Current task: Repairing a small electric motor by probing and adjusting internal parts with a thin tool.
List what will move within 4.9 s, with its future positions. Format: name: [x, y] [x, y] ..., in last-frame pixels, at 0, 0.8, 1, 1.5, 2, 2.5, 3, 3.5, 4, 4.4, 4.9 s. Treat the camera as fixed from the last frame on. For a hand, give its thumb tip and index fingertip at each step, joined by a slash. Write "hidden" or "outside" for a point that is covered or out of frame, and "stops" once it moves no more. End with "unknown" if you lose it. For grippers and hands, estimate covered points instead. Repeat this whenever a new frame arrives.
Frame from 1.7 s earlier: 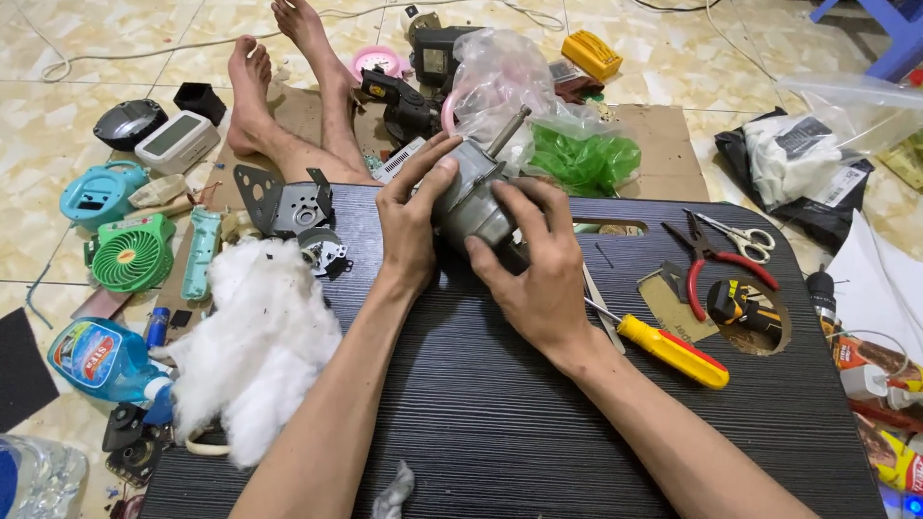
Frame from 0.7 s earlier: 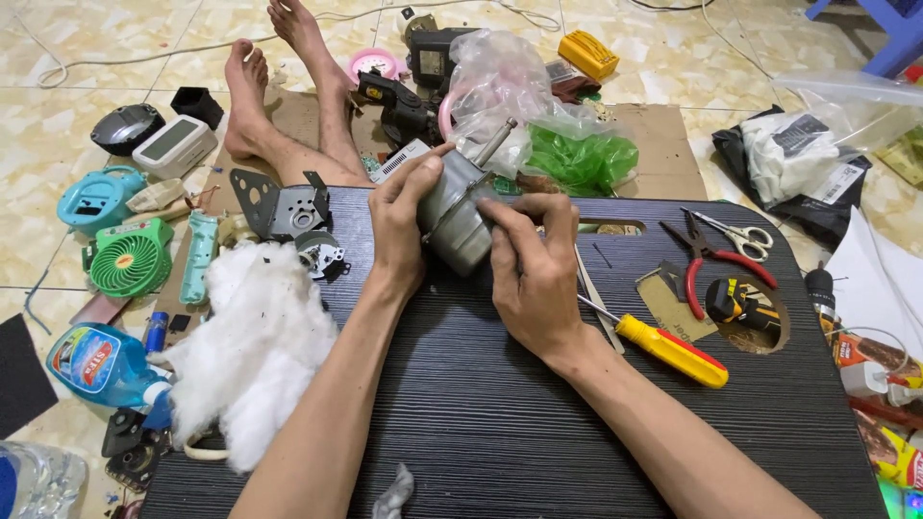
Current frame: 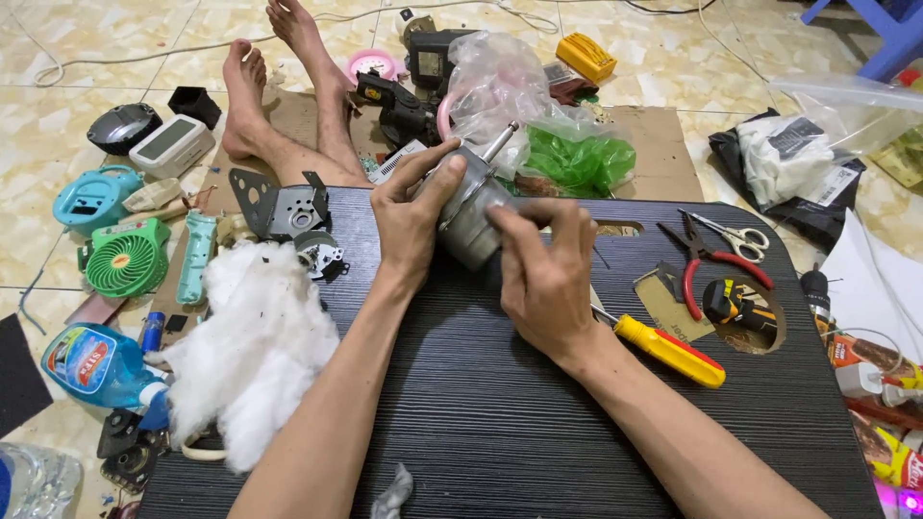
right hand: [504, 229]/[484, 212] [516, 214]/[496, 197] [519, 208]/[499, 189] [522, 209]/[502, 188] [512, 218]/[489, 199] [507, 221]/[483, 202] [495, 229]/[473, 211] [498, 226]/[483, 213] [506, 216]/[490, 205] [493, 225]/[478, 218] [501, 219]/[484, 207]

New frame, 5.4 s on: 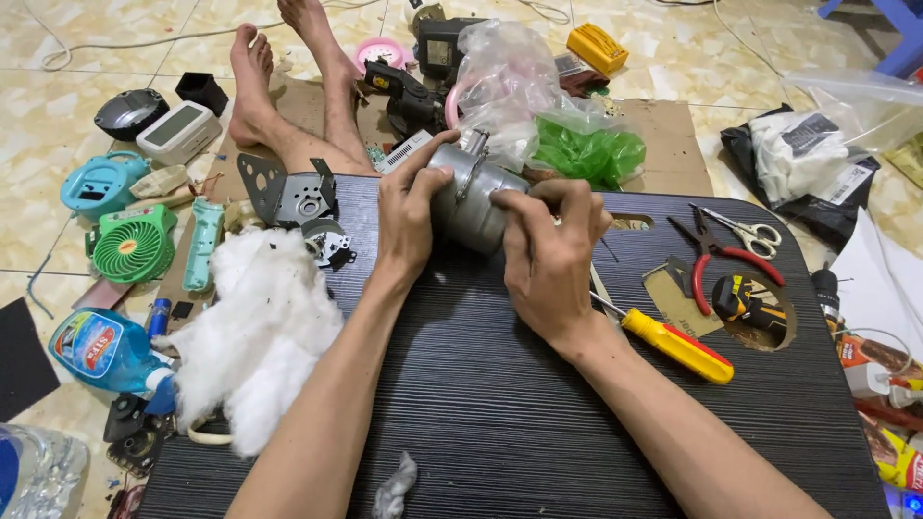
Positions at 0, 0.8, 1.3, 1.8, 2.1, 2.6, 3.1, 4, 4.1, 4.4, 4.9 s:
left hand: [450, 165]/[460, 129] [459, 155]/[461, 140] [457, 156]/[460, 142] [460, 160]/[460, 144] [458, 159]/[460, 143] [455, 160]/[459, 142] [452, 158]/[456, 142] [449, 170]/[458, 150] [450, 170]/[459, 151] [448, 158]/[453, 143] [448, 159]/[453, 144]
right hand: [508, 206]/[494, 194] [504, 217]/[487, 206] [483, 237]/[471, 226] [490, 230]/[470, 217] [524, 194]/[504, 187] [477, 294]/[468, 285] [508, 288]/[499, 278] [461, 357]/[451, 341] [463, 357]/[452, 340] [479, 272]/[499, 210] [481, 218]/[492, 162]

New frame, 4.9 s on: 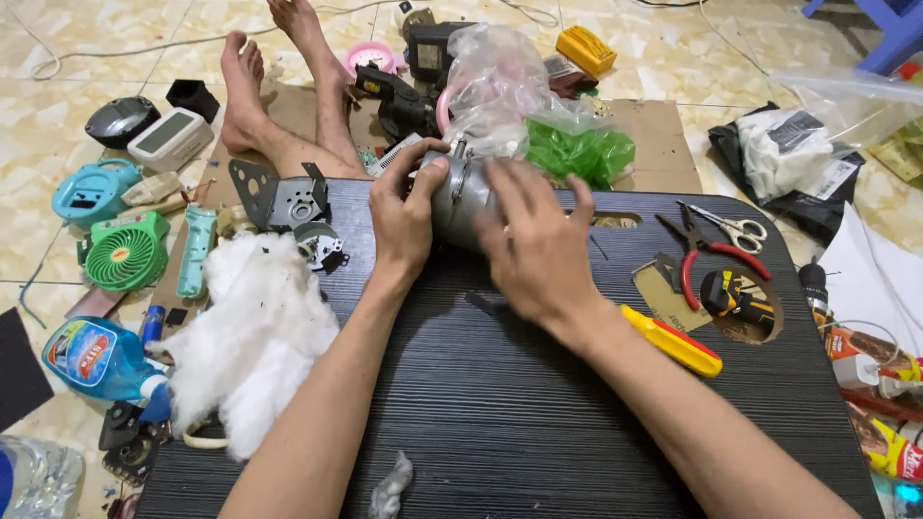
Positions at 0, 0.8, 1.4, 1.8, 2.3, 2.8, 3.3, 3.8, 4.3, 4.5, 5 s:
grey metal electric motor: [466, 200] [466, 204] [469, 207] [468, 206] [467, 211] [472, 223] [481, 233] [488, 242] [483, 250] [483, 251] [470, 245]
left hand: [442, 158]/[446, 142] [441, 167]/[448, 146] [442, 165]/[449, 149] [443, 166]/[449, 150] [442, 166]/[447, 152] [443, 178]/[441, 167] [454, 178]/[451, 174] [466, 179]/[460, 182] [474, 186]/[467, 192] [485, 185]/[476, 199] [468, 179]/[462, 199]
right hand: [475, 216]/[485, 160] [494, 254]/[501, 213] [488, 295]/[472, 285] [486, 298]/[480, 290] [484, 237]/[478, 230] [502, 233]/[493, 224] [515, 227]/[507, 221] [524, 228]/[515, 220] [520, 237]/[514, 228] stops

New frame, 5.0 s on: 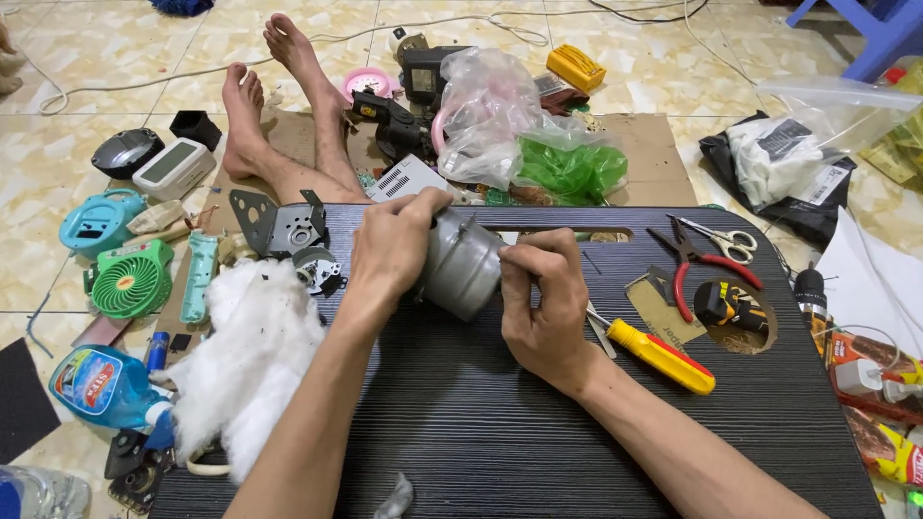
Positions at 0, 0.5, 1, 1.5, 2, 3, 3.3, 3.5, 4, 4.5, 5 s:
grey metal electric motor: [459, 264] [460, 256] [470, 245] [464, 241] [459, 245] [453, 241] stops
left hand: [454, 199]/[451, 218] [462, 186]/[443, 209] [491, 203]/[481, 191] [463, 193]/[481, 172] [445, 190]/[461, 177] [443, 198]/[446, 173] [447, 202]/[451, 174] [451, 203]/[456, 176] [449, 199]/[454, 176] [447, 200]/[453, 175] [435, 187]/[453, 176]
right hand: [508, 256]/[498, 249] [506, 252]/[495, 246] [514, 237]/[514, 227] [491, 251]/[485, 239] [510, 241]/[501, 234] [503, 251]/[491, 240] [497, 254]/[485, 247] [507, 247]/[493, 241] [509, 245]/[492, 241] [508, 244]/[493, 238] [504, 252]/[492, 243]

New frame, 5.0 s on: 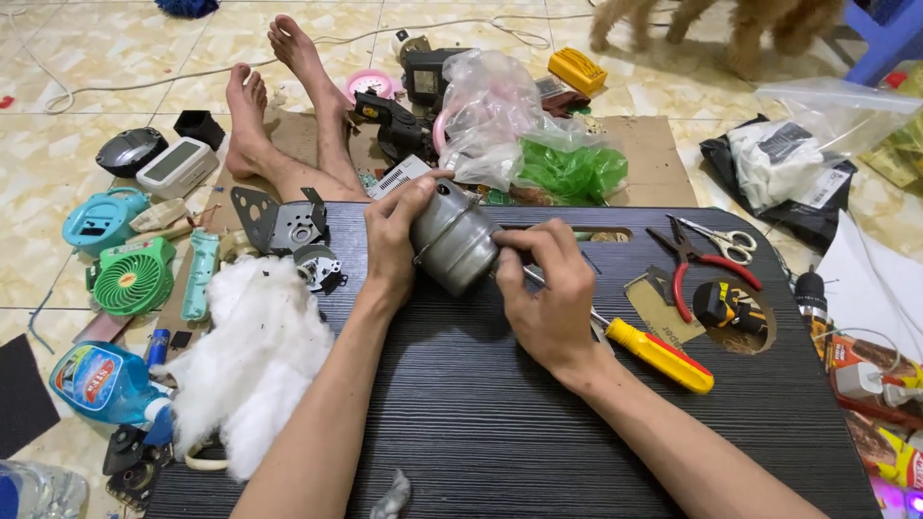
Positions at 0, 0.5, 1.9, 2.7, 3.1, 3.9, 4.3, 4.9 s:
small dark piece of sandpaper: hidden hidden [528, 287] [505, 268] [530, 269] [529, 283] stops
right hand: [508, 249]/[496, 240] [510, 246]/[503, 239] [496, 263]/[493, 261] [508, 247]/[504, 240] [510, 247]/[502, 242] [505, 253]/[495, 245] [494, 256]/[483, 251] [500, 251]/[491, 242]

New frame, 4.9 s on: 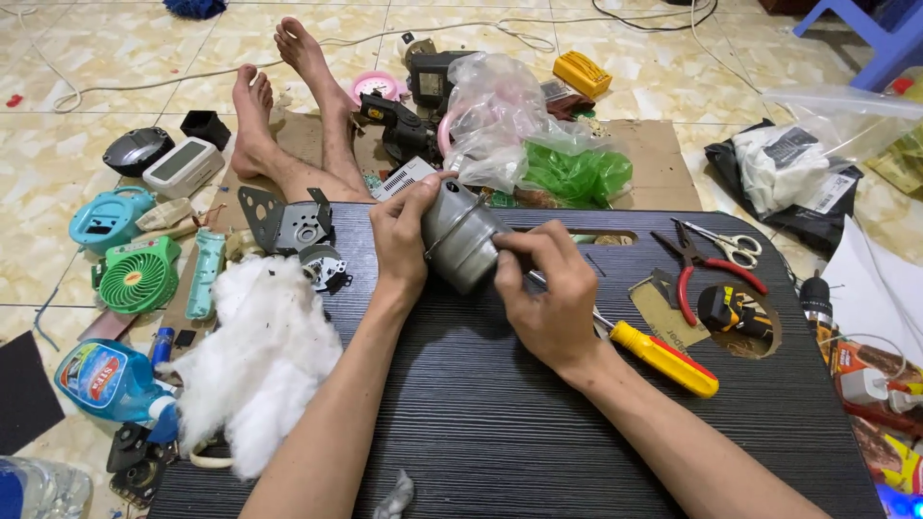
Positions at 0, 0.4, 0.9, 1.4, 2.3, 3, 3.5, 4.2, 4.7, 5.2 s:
small dark piece of sandpaper: [528, 280] [527, 286] [522, 291] [514, 293] hidden [519, 289] [519, 290] [506, 291] [505, 290] [512, 293]
left hand: [437, 182]/[457, 175] [440, 178]/[457, 172] [437, 184]/[460, 172] [452, 194]/[464, 172] stops
right hand: [504, 250]/[494, 241] [500, 256]/[490, 250] [494, 258]/[484, 252] [491, 263]/[481, 256] [510, 245]/[499, 240] [495, 263]/[483, 256] [494, 260]/[482, 255] [480, 265]/[472, 255] [479, 261]/[471, 248] [488, 258]/[472, 247]

